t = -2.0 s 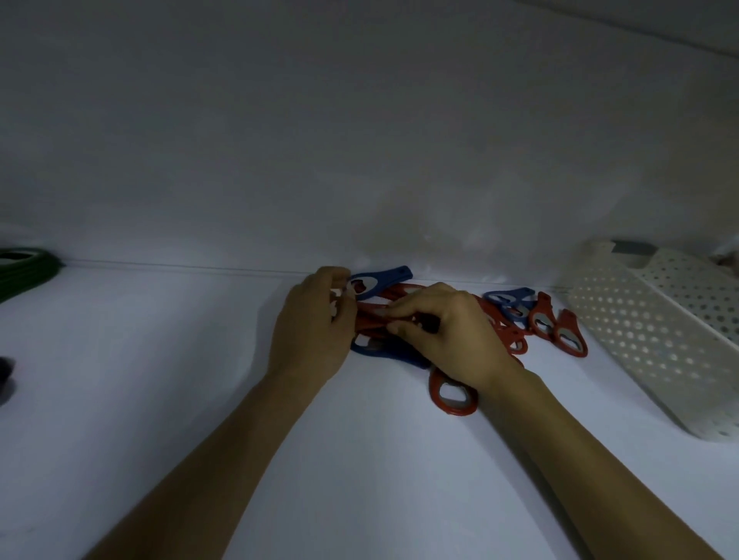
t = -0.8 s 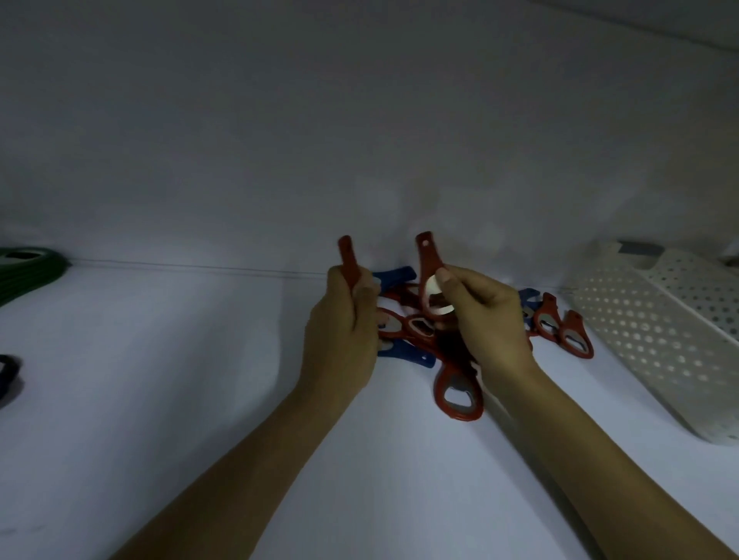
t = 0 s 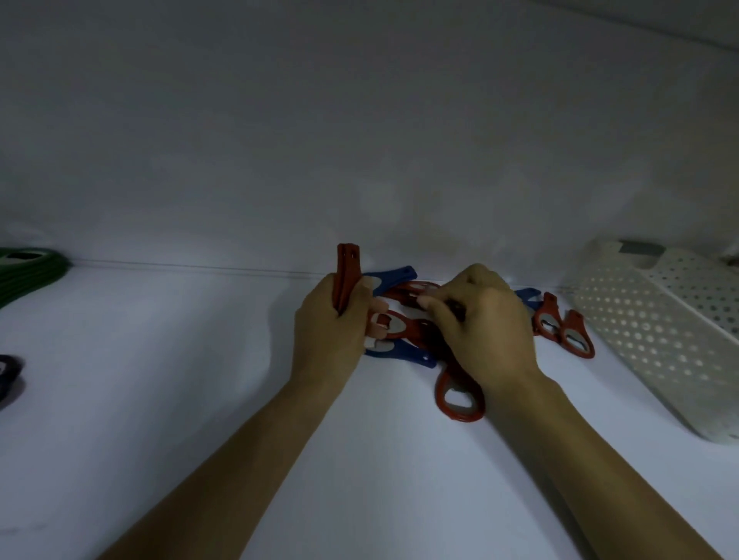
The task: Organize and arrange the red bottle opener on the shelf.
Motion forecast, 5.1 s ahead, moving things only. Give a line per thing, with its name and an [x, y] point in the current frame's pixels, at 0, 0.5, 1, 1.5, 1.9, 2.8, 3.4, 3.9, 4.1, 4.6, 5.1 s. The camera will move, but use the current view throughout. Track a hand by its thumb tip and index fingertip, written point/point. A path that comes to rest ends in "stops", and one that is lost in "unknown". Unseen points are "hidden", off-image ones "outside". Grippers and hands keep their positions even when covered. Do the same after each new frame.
stack of red bottle openers: [348, 279] [332, 277] [334, 288] [344, 279] [314, 270] [395, 299] [362, 319] [283, 407] [153, 484] outside hidden
left hand: [364, 274]/[372, 286] [355, 271]/[369, 274] [318, 256]/[349, 276] [370, 268]/[371, 271] [337, 273]/[336, 259] [438, 320]/[410, 275] [391, 350]/[401, 314] [301, 406]/[307, 361] [216, 444]/[188, 372] outside outside
right hand: [427, 292]/[427, 292] [375, 321]/[360, 314] [410, 303]/[410, 307] [403, 310]/[371, 284] [390, 310]/[379, 303] [414, 286]/[401, 268] [334, 310]/[321, 286] [222, 381]/[208, 381] [148, 370]/[123, 391] outside outside

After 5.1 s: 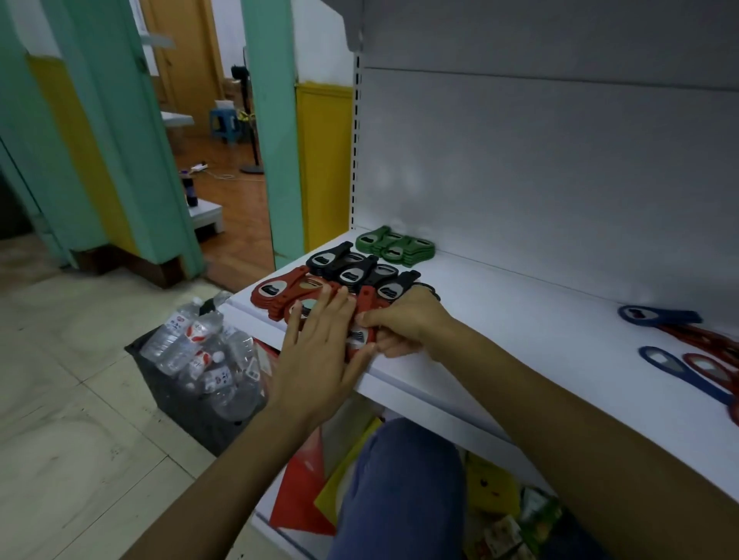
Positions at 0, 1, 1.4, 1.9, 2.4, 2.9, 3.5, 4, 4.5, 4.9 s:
stack of red bottle openers: hidden hidden hidden hidden hidden hidden [729, 333] [687, 317] [669, 310] [680, 322]
left hand: [375, 342]/[356, 293] [356, 343]/[348, 330] [470, 349]/[469, 317] outside [702, 366]/[693, 349] [717, 363]/[707, 338] outside/[725, 343] [700, 321]/[709, 323] [694, 310]/[685, 304] [694, 313]/[696, 314]
right hand: [358, 324]/[372, 328] [369, 313]/[372, 327] [478, 305]/[471, 320] outside outside outside outside [738, 360]/outside [706, 330]/[671, 329] [717, 375]/[732, 364]

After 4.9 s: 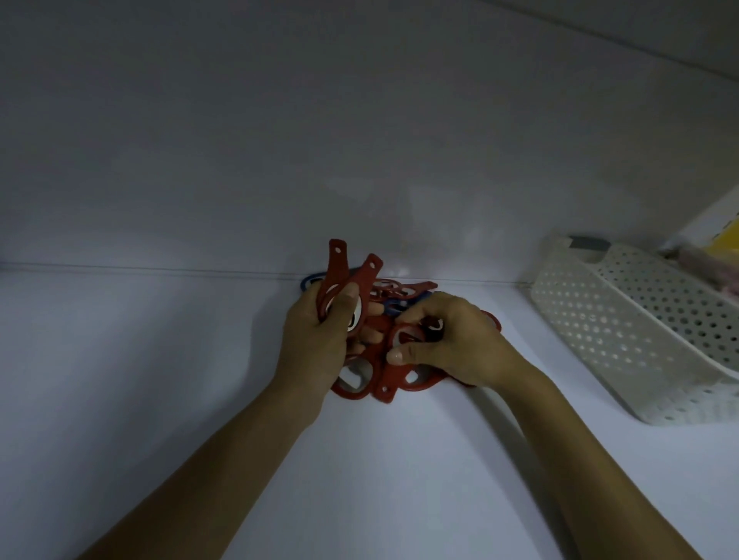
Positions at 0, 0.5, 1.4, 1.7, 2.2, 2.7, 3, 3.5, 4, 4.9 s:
stack of red bottle openers: [344, 298] [318, 280] [341, 293] [347, 285] [309, 277] [325, 283] [333, 281] [397, 311] [318, 365] [144, 472]
red bottle opener: hidden hidden [432, 299] [390, 281] hidden hidden hidden hidden hidden hidden
red bottle opener: hidden hidden hidden hidden hidden [382, 321] [418, 307] hidden hidden hidden
left hand: [351, 285]/[358, 280] [345, 271]/[346, 269] [336, 279]/[343, 271] [354, 277]/[360, 264] [325, 276]/[325, 265] [323, 271]/[339, 265] [340, 266]/[351, 261] [404, 322]/[396, 279] [320, 401]/[319, 347] [121, 511]/[112, 444]
right hand: [384, 353]/[393, 336] [359, 309]/[334, 308] [445, 284]/[435, 287] [406, 279]/[403, 273] [398, 302]/[392, 301] [367, 322]/[383, 321] [420, 274]/[402, 270] [373, 281]/[371, 262] [257, 345]/[247, 332] [49, 461]/[23, 441]

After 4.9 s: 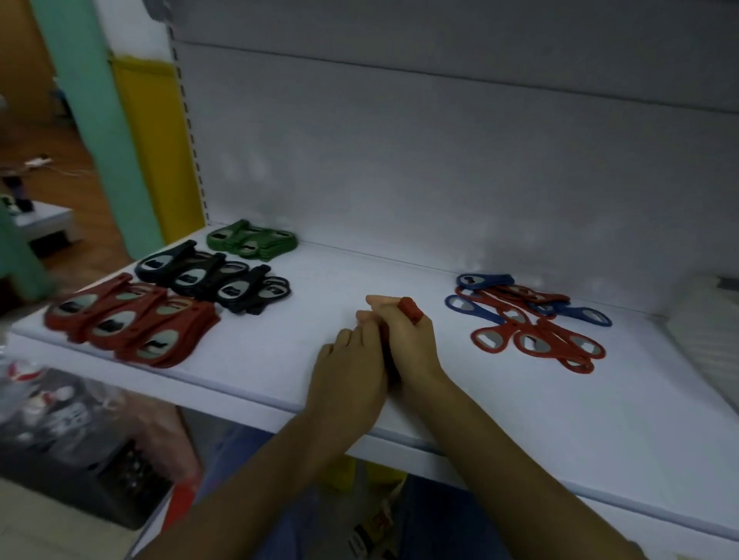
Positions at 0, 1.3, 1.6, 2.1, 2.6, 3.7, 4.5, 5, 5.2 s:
stack of red bottle openers: [396, 329] [216, 335] [205, 338] [217, 332] [213, 329] hidden hidden hidden hidden
left hand: [384, 343]/[380, 317] [207, 365]/[184, 311] [201, 358]/[199, 323] [206, 358]/[199, 336] [198, 351]/[197, 339] [523, 334]/[520, 306] [500, 292]/[509, 295] [500, 297]/[507, 292] [496, 292]/[501, 284]
right hand: [368, 309]/[363, 298] [235, 346]/[225, 324] [228, 354]/[214, 340] [258, 347]/[252, 342] [251, 325]/[243, 333] [517, 340]/[534, 345] [564, 318]/[564, 306] [527, 335]/[531, 317] [531, 332]/[532, 333]

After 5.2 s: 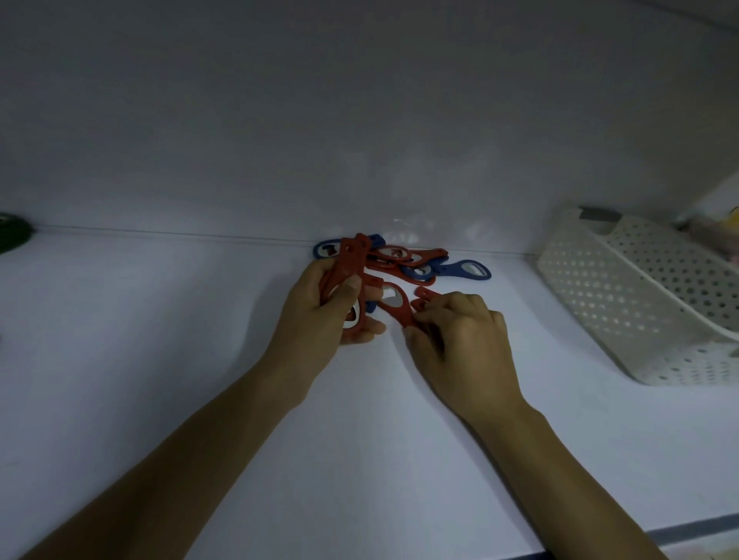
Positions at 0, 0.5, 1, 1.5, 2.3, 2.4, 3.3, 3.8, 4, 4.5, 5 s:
stack of red bottle openers: [349, 289] [376, 287] [354, 284] [370, 287] [370, 290] [370, 290] [439, 324] [398, 327] [335, 356] [91, 437] outside
red bottle opener: [398, 304] [429, 323] hidden hidden hidden hidden hidden hidden hidden hidden hidden
red bottle opener: hidden hidden [426, 315] [438, 320] [383, 304] [383, 301] hidden hidden hidden hidden hidden
red bottle opener: hidden hidden [460, 298] [460, 298] [436, 309] [449, 303] hidden hidden hidden hidden hidden
left hand: [356, 276]/[362, 260] [422, 314]/[395, 267] [362, 284]/[365, 264] [373, 294]/[374, 270] [380, 297]/[378, 269] [382, 297]/[378, 267] [435, 350]/[441, 317] [398, 362]/[401, 324] [328, 388]/[331, 340] [88, 473]/[68, 394] outside
right hand: [409, 319]/[410, 314] [470, 280]/[448, 296] [414, 325]/[425, 319] [449, 300]/[455, 262] [446, 309]/[446, 315] [464, 302]/[458, 323] [399, 314]/[398, 272] [350, 309]/[342, 321] [282, 336]/[288, 380] [11, 400]/[2, 445] outside

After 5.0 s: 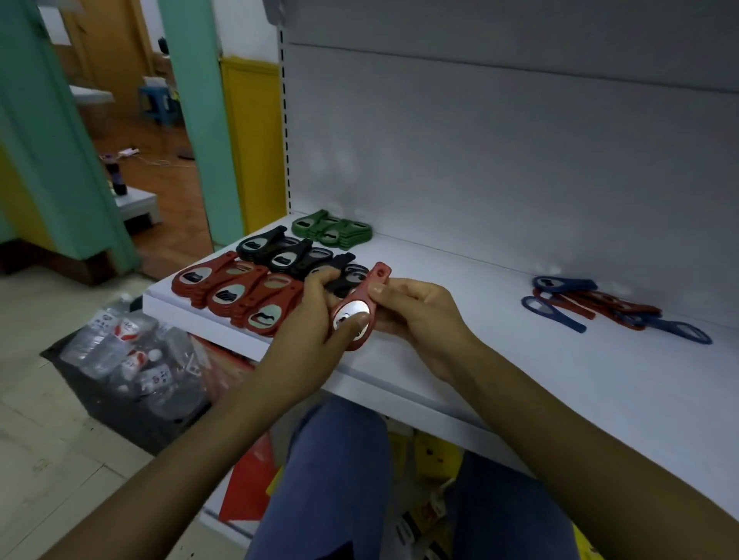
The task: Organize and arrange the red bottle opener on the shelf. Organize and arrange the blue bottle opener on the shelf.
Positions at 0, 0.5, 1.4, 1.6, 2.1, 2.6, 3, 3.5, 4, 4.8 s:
stack of red bottle openers: [359, 309] [330, 328] [334, 321] hidden hidden hidden hidden hidden hidden hidden
stack of red bottle openers: [562, 301] [562, 301] [562, 301] [562, 301] [562, 301] [569, 294] [539, 273] [539, 284] [525, 274] [529, 289]
red bottle opener: hidden hidden hidden hidden hidden hidden [602, 293] [595, 280] hidden hidden
red bottle opener: hidden hidden hidden hidden hidden hidden hidden hidden [636, 289] [602, 270]
left hand: [371, 311]/[345, 271] [338, 348]/[305, 293] [342, 338]/[323, 308] [379, 331]/[361, 302] [575, 327]/[568, 294] [564, 318]/[570, 274] [542, 273]/[543, 278] [550, 280]/[561, 280] [545, 271]/[551, 271] [527, 260]/[545, 273]
right hand: [372, 289]/[364, 290] [338, 303]/[350, 320] [346, 304]/[343, 313] [393, 287]/[391, 292] [621, 329]/[606, 320] [588, 294]/[585, 308] [585, 284]/[591, 296] [614, 286]/[611, 288] [555, 281]/[542, 291] [598, 267]/[593, 258]

